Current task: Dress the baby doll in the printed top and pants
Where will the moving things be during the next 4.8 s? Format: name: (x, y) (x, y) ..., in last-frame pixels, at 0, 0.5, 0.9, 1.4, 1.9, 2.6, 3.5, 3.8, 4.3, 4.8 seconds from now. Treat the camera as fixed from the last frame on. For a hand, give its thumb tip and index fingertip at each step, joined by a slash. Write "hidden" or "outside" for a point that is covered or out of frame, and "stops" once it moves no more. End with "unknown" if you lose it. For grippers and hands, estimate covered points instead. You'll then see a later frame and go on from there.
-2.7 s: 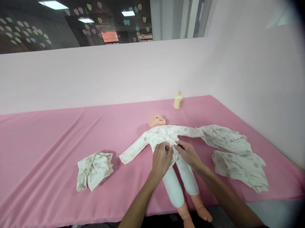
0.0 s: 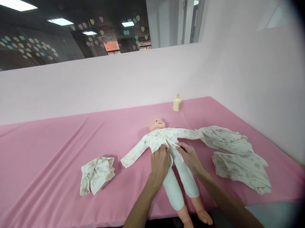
printed baby top: (164, 139) (163, 140) (163, 139) (162, 139) (161, 139) (160, 140) (159, 141) (160, 140) (160, 141) (163, 147)
left hand: (165, 150)/(167, 151) (168, 149)/(168, 151) (168, 149)/(169, 151) (168, 149)/(169, 151) (168, 150)/(169, 152) (166, 150)/(168, 154) (165, 148)/(166, 155) (165, 147)/(166, 155) (166, 148)/(167, 154) (165, 171)/(166, 163)
right hand: (177, 147)/(172, 145) (175, 151)/(168, 148) (175, 149)/(170, 145) (175, 150)/(169, 150) (175, 151)/(167, 147) (172, 157)/(167, 148) (172, 155)/(166, 147) (172, 155)/(167, 147) (172, 155)/(168, 145) (189, 163)/(184, 150)

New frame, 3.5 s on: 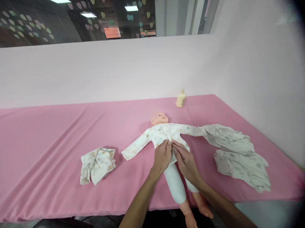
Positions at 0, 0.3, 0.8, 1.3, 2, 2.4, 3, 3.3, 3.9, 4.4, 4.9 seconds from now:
printed baby top: (167, 135) (168, 135) (168, 135) (171, 142) stops
printed baby pants: (98, 165) (98, 165) (98, 165) (98, 165) (98, 165) (99, 161) (99, 160) (108, 161) (151, 168) (138, 164) (144, 157)
left hand: (168, 143)/(170, 150) (169, 142)/(169, 150) (170, 143)/(171, 149) (168, 166)/(168, 158) (158, 173)/(160, 167) (106, 166)/(103, 162) (107, 167)/(104, 160) (110, 160)/(106, 154) (131, 164)/(125, 153) (120, 144)/(119, 144) (111, 108)/(107, 123)
right hand: (176, 151)/(170, 143) (176, 151)/(171, 142) (176, 150)/(172, 140) (192, 159)/(187, 146) (196, 165)/(190, 159) (202, 170)/(196, 165) (202, 169)/(196, 164) (193, 166)/(189, 157) (172, 148)/(165, 144) (174, 114)/(171, 118) (185, 105)/(183, 116)

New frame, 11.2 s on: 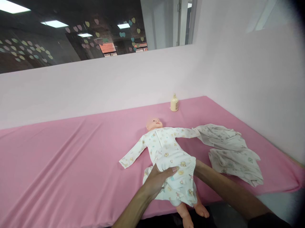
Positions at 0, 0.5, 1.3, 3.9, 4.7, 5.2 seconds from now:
baby doll: (167, 151) (167, 151) (167, 151) (162, 163) stops
printed baby pants: (175, 181) (172, 179) (135, 187) hidden outside outside
left hand: (177, 168)/(175, 156) (168, 178)/(173, 168) (125, 179)/(126, 171) unknown

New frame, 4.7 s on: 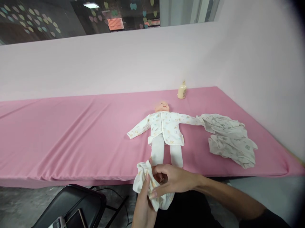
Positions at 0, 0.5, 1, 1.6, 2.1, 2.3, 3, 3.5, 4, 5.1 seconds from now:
baby doll: (166, 136) (165, 135) (165, 135) (164, 134) (163, 133) (163, 133) (161, 130) stops
printed baby pants: (149, 185) (149, 184) (149, 179) (153, 168) (153, 159) (150, 159) (149, 156) (154, 158) stops
left hand: (151, 172)/(151, 163) (152, 174)/(151, 165) (157, 178)/(154, 169) (152, 180)/(154, 182) (150, 166)/(145, 159) (140, 161)/(140, 158) (146, 167)/(144, 159) (142, 167)/(137, 160) (146, 169)/(144, 160) (161, 131)/(161, 129)
right hand: (153, 201)/(158, 186) (153, 204)/(154, 186) (155, 201)/(152, 193) (163, 172)/(162, 169) (164, 161)/(161, 152) (163, 166)/(161, 151) (154, 142)/(155, 142) (160, 148)/(159, 146) (171, 164)/(168, 145) (168, 160)/(166, 142)

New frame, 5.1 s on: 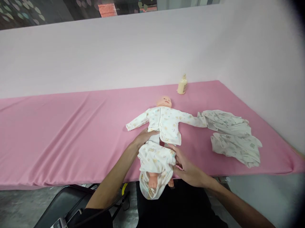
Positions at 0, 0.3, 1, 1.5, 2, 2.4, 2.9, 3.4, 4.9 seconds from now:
printed baby pants: (156, 161) (154, 158) (154, 157) (156, 157) (158, 163) (153, 160) (154, 166) (152, 170) (150, 166)
left hand: (161, 132)/(161, 129) (159, 128)/(160, 129) (157, 127)/(159, 127) (157, 126)/(160, 128) (156, 128)/(158, 129) (156, 129)/(157, 129) (148, 149)/(143, 136) (139, 153)/(141, 151) (142, 176)/(137, 171)
right hand: (170, 165)/(167, 144) (169, 156)/(166, 141) (178, 156)/(177, 145) (157, 191)/(158, 193) (182, 195)/(183, 197) (169, 158)/(168, 144) (153, 150)/(151, 148) (154, 159)/(151, 151) (159, 171)/(160, 165)

